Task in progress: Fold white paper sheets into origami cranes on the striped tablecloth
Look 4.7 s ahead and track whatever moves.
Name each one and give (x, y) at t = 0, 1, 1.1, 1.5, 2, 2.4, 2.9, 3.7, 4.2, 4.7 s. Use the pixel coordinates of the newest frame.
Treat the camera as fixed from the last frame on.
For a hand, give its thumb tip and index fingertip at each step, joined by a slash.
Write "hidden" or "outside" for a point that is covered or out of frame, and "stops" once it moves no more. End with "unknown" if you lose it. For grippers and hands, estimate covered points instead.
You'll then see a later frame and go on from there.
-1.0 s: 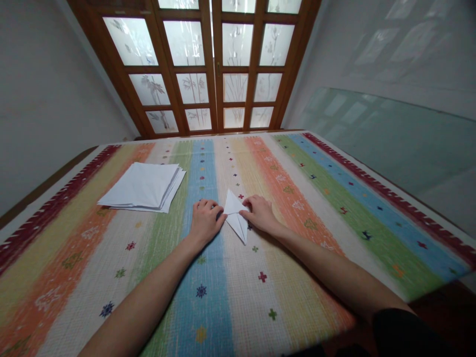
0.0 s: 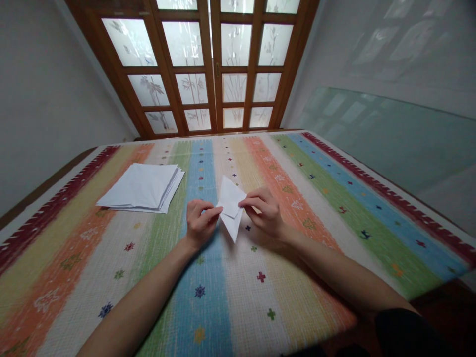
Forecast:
left hand: (216, 209)/(220, 210) (222, 211)/(220, 207) (222, 211)/(221, 207) (220, 208)/(221, 209) (219, 208)/(221, 210) (218, 212)/(221, 214) (220, 214)/(218, 219) (237, 231)/(234, 211) (239, 243)/(238, 213) (225, 223)/(229, 222)
right hand: (245, 204)/(237, 207) (239, 208)/(236, 198) (239, 208)/(235, 202) (238, 205)/(236, 204) (241, 209)/(236, 211) (241, 212)/(236, 214) (240, 213)/(236, 216) (241, 217)/(239, 218) (242, 214)/(237, 213) (244, 214)/(234, 209)

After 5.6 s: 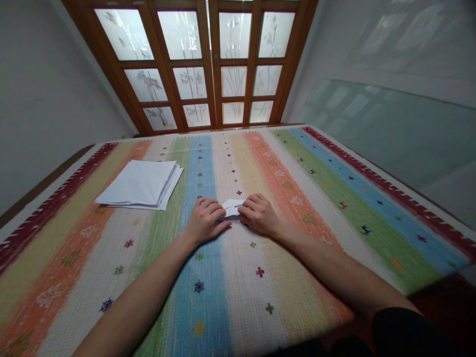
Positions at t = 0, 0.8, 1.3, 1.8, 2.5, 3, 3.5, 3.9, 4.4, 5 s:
white origami crane in progress: (232, 209) (230, 205) (227, 218) (233, 210) stops
left hand: (231, 222)/(225, 216) (227, 210)/(226, 204) (220, 208)/(224, 205) (230, 221)/(225, 218) (223, 212)/(216, 215) (229, 225)/(226, 218) (235, 233)/(221, 215) (237, 231)/(232, 214) stops
right hand: (238, 213)/(240, 215) (234, 216)/(233, 218) (241, 218)/(230, 217) (239, 217)/(243, 220) (235, 210)/(240, 213) (235, 210)/(240, 211) (240, 211)/(238, 192) (238, 211)/(229, 195) (236, 205)/(234, 210) (243, 213)/(234, 213)

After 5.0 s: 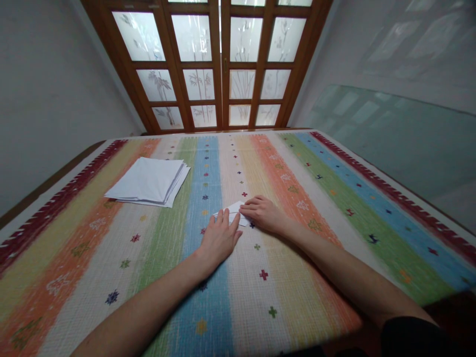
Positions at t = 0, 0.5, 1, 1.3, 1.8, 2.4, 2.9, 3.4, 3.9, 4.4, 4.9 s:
left hand: (240, 232)/(238, 214) (240, 232)/(236, 215) (240, 231)/(237, 217) (237, 227)/(237, 216) (233, 214)/(232, 210) (207, 205)/(211, 196) (234, 220)/(235, 221) (231, 214)/(225, 216) (214, 213)/(214, 215) (250, 247)/(244, 216) (251, 245)/(244, 216)
right hand: (247, 215)/(238, 214) (245, 210)/(245, 207) (247, 214)/(243, 206) (248, 213)/(249, 211) (241, 212)/(242, 206) (247, 212)/(242, 215) (243, 223)/(245, 221) (243, 212)/(247, 215) (244, 212)/(248, 206) (247, 212)/(248, 200) (246, 204)/(245, 196)

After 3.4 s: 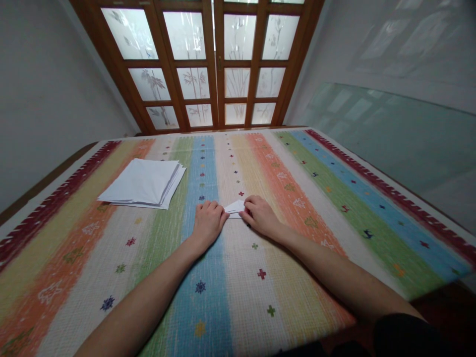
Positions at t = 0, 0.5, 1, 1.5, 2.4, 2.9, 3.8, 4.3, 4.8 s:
left hand: (228, 214)/(222, 216) (211, 213)/(211, 215) (248, 246)/(241, 215) (249, 244)/(241, 216) (250, 242)/(237, 215) (248, 242)/(236, 216) (247, 242)/(236, 216) (246, 243)/(231, 216) (244, 241)/(227, 216)
right hand: (240, 212)/(244, 214) (242, 211)/(245, 205) (244, 211)/(245, 199) (243, 203)/(242, 196) (240, 208)/(236, 213) (243, 212)/(236, 214) (257, 205)/(250, 199) (249, 218)/(242, 215) (232, 213)/(228, 213)

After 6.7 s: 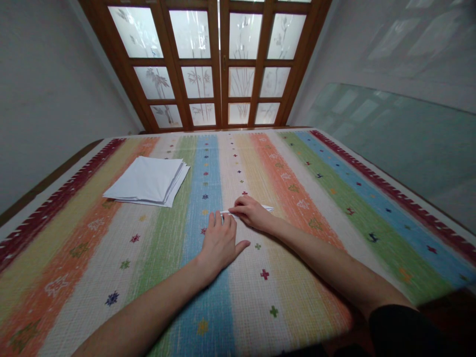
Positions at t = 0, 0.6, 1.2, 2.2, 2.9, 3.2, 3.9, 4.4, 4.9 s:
white origami crane in progress: (235, 214) (235, 214) (239, 212) (240, 222) (241, 216) (237, 204) (234, 207) (234, 207) (232, 202)
left hand: (248, 241)/(232, 218) (248, 241)/(235, 216) (247, 242)/(234, 216) (238, 215)/(232, 204) (238, 208)/(232, 199) (236, 209)/(225, 192) (234, 210)/(231, 210) (234, 211)/(229, 218) (231, 209)/(233, 212)
right hand: (234, 213)/(228, 214) (235, 214)/(228, 214) (250, 218)/(240, 216) (255, 216)/(251, 217) (246, 213)/(247, 205) (241, 202)/(247, 193) (237, 209)/(242, 210) (239, 209)/(243, 212) (238, 213)/(232, 212)

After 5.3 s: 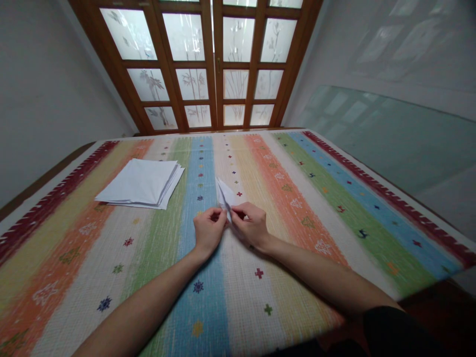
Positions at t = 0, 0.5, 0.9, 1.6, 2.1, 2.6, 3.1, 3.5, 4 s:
white origami crane in progress: (227, 201) (228, 199) (220, 200) (219, 202) (222, 206) (217, 203) (228, 211) stops
left hand: (226, 211)/(227, 215) (226, 211)/(227, 216) (224, 204)/(219, 209) (228, 208)/(228, 211) (222, 204)/(220, 210) (214, 200)/(212, 211) (227, 207)/(218, 191) (226, 216)/(228, 206) (228, 219)/(228, 209)
right hand: (232, 211)/(229, 213) (229, 218)/(222, 215) (229, 226)/(224, 221) (231, 207)/(231, 207) (224, 216)/(229, 213) (219, 226)/(223, 228) (233, 205)/(237, 195) (239, 206)/(234, 204) (238, 213)/(235, 207)

